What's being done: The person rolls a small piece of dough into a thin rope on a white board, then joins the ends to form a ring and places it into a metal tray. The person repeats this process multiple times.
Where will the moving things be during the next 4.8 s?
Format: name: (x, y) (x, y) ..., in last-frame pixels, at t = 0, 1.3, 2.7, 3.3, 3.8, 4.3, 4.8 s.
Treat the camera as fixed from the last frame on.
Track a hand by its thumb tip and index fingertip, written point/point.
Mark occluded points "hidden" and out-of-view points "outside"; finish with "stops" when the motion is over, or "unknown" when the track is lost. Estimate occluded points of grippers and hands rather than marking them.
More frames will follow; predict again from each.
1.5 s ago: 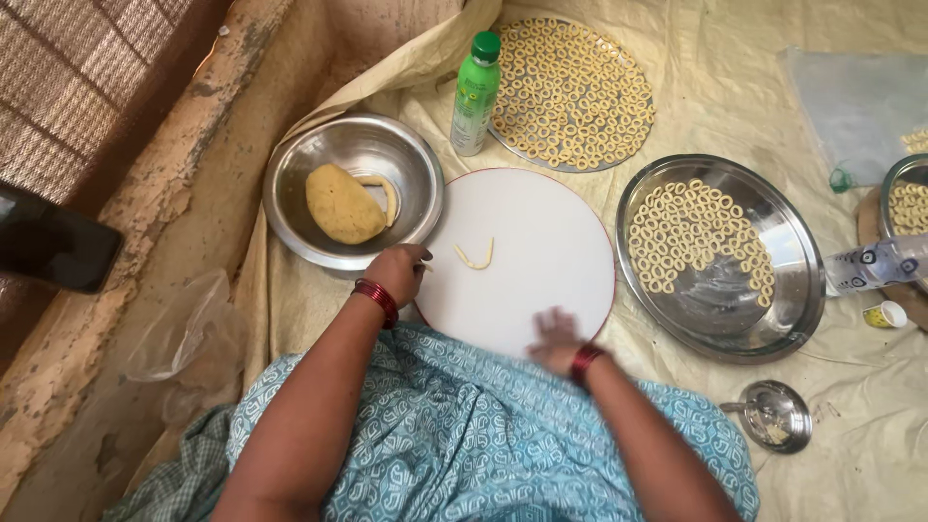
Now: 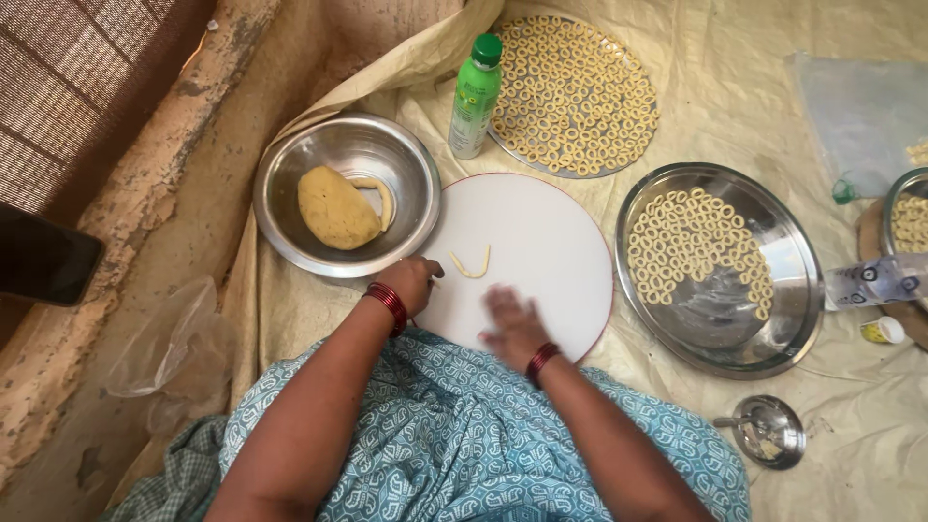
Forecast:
thin dough rope: (473, 274) (496, 288) (520, 280) (520, 240) (517, 285) (524, 238) (515, 285)
short curved dough strip: (434, 281) (403, 285) hidden (383, 259) stops
left hand: (427, 282)/(437, 275) (446, 289)/(454, 273) (443, 260)/(437, 253) (435, 255)/(435, 251) (440, 259)/(439, 254) (437, 259)/(439, 256) (438, 267)/(438, 257)
right hand: (488, 330)/(495, 294) (538, 303)/(534, 293) (500, 300)/(517, 262) (463, 211)/(490, 184) (474, 324)/(489, 282) (472, 197)/(502, 175) (457, 302)/(481, 263)

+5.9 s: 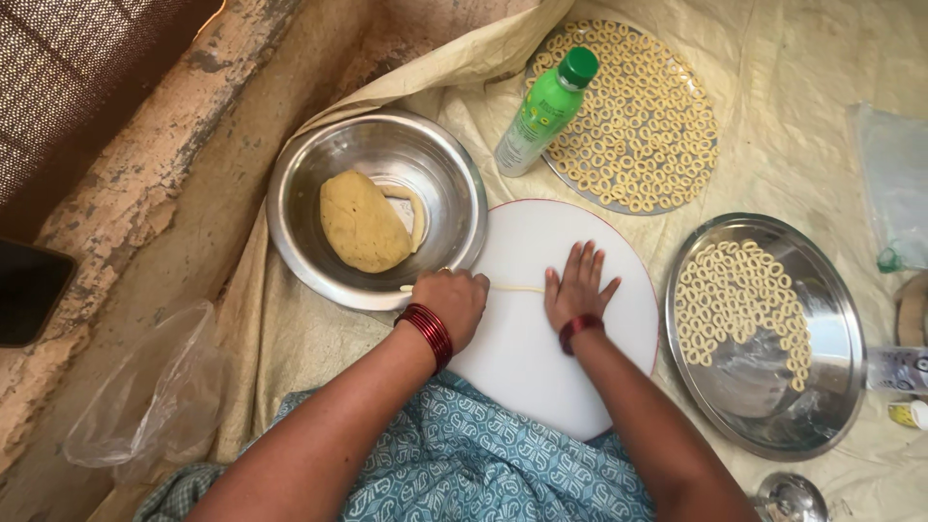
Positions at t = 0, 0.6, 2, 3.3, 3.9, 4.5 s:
thin dough rope: (531, 290) (534, 329) (551, 288) (532, 305) (541, 336) (537, 344)
short curved dough strip: (409, 289) (408, 292) (406, 286) hidden hidden (485, 304)
left hand: (474, 304)/(470, 294) (475, 307)/(470, 296) (468, 297)/(467, 290) (469, 309)/(473, 306) (500, 303)/(502, 302) (520, 343)/(515, 342)
right hand: (550, 273)/(580, 246) (519, 364)/(546, 321) (477, 282)/(500, 237) (525, 329)/(542, 291) (552, 376)/(564, 337) (545, 359)/(542, 333)

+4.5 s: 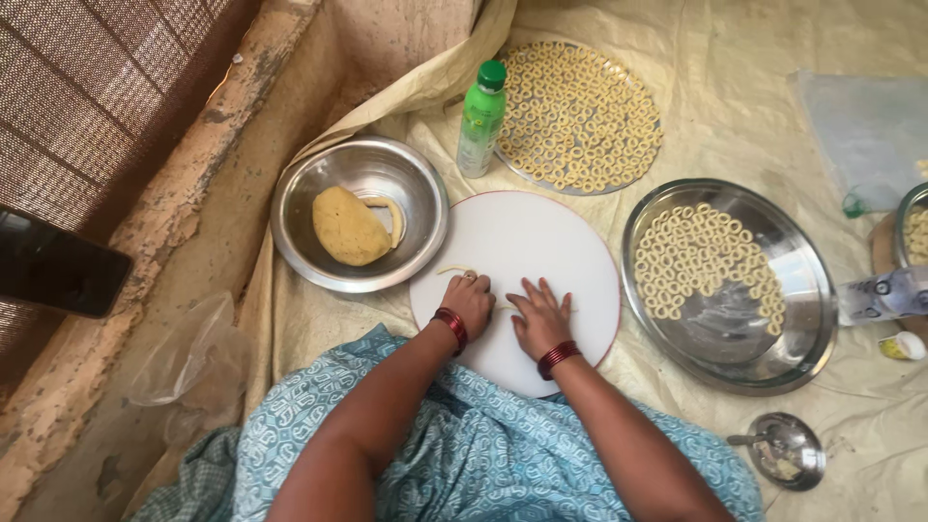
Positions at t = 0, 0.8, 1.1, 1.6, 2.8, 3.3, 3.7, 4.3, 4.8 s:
thin dough rope: (505, 307) (482, 306) (480, 298) (491, 308) (488, 311) (491, 312) (491, 314) hidden hidden
left hand: (488, 307)/(485, 308) (472, 281)/(477, 278) (474, 284)/(480, 283) (486, 301)/(487, 292) (484, 300)/(485, 291) (484, 291)/(488, 294) (487, 300)/(489, 306) (487, 293)/(487, 305) (479, 303)/(482, 302)
right hand: (514, 320)/(508, 298) (494, 317)/(484, 301) (484, 317)/(483, 311) (501, 299)/(497, 293) (501, 304)/(502, 282) (497, 307)/(503, 280) (495, 308)/(503, 280) (499, 303)/(505, 278) (488, 315)/(494, 285)

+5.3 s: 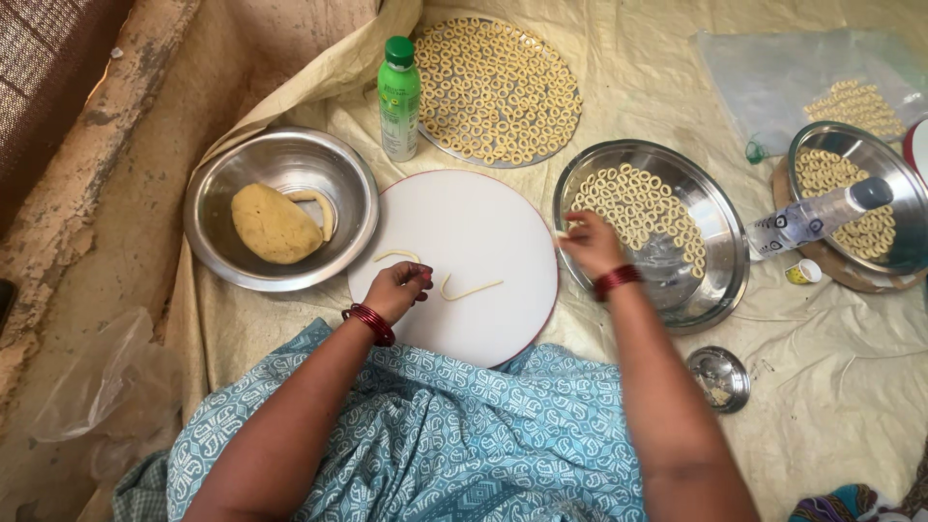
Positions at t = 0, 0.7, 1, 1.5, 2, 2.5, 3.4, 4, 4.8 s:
thin dough rope: (467, 293) (467, 293) (465, 296) (460, 301) (454, 293) (446, 300) (445, 285) (458, 289) (461, 291)
small dough ring: (560, 233) (589, 258) hidden hidden hidden hidden hidden hidden hidden
left hand: (425, 278)/(430, 275) (419, 273)/(424, 271) (431, 280)/(430, 275) (447, 305)/(453, 282) (449, 293)/(451, 297) (451, 292)/(453, 298) (442, 273)/(447, 275) (455, 281)/(452, 270) (455, 283)/(459, 271)
right hand: (561, 245)/(568, 221) (592, 251)/(592, 244) (486, 294)/(479, 283) (466, 302)/(463, 298) (458, 303)/(450, 288) (459, 298)/(455, 289) (453, 295)/(450, 284) (463, 283)/(462, 274) (467, 279)/(468, 268)

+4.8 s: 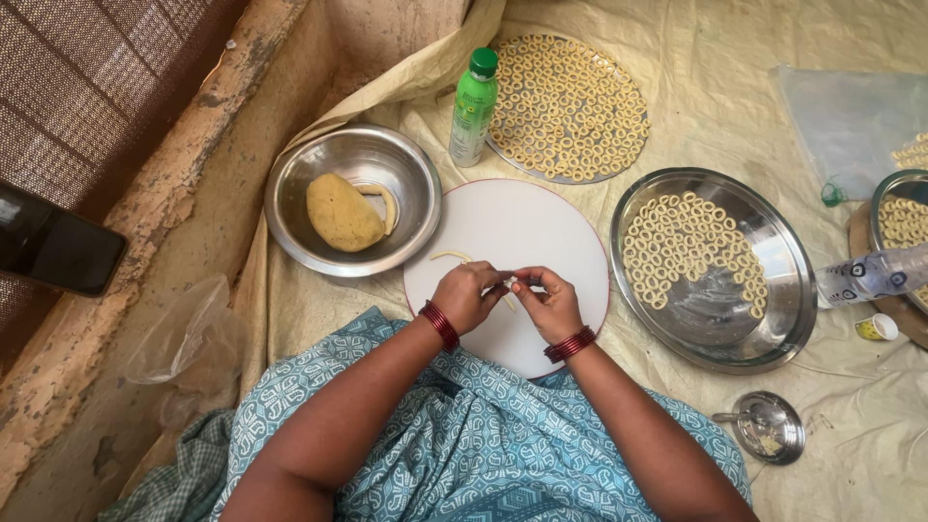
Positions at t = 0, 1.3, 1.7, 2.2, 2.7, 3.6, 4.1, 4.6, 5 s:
small dough ring: hidden (510, 284) (550, 268) (683, 316) (656, 305) hidden hidden hidden hidden
left hand: (504, 289)/(510, 278) (501, 282)/(504, 287) (485, 277)/(494, 279) (477, 282)/(482, 284) (472, 286)/(478, 284) (481, 282)/(483, 279) (492, 292)/(490, 293) (494, 292)/(491, 292) (481, 272)/(488, 281)
right hand: (515, 286)/(516, 276) (519, 285)/(521, 264) (556, 266)/(565, 246) (685, 305)/(683, 305) (650, 307)/(657, 299) (495, 303)/(496, 296) (505, 290)/(503, 285) (500, 300)/(499, 284) (510, 289)/(507, 286)

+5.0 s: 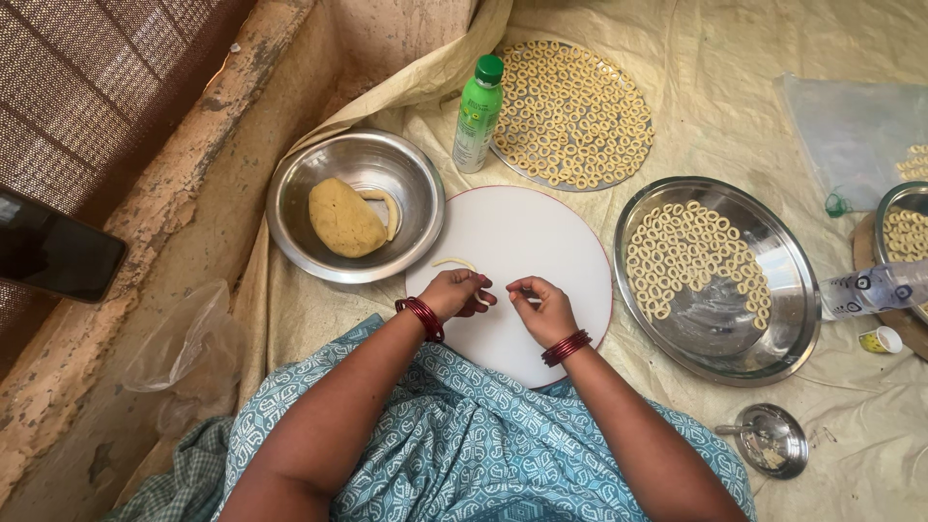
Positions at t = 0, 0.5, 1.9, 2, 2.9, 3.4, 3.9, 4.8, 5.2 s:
thin dough rope: (515, 293) (495, 296) (511, 286) (511, 288) (507, 286) stops
left hand: (481, 278)/(489, 287) (487, 279)/(497, 287) (504, 285)/(507, 275) (503, 287)/(507, 272) (498, 280)/(502, 267) (500, 291)/(498, 289) (496, 280)/(498, 281) (496, 281)/(498, 287) (495, 288)/(497, 285)
right hand: (511, 295)/(508, 293) (497, 303)/(499, 293) (520, 286)/(517, 279) (520, 287)/(516, 279) (515, 288)/(519, 271) (510, 293)/(515, 272) stops

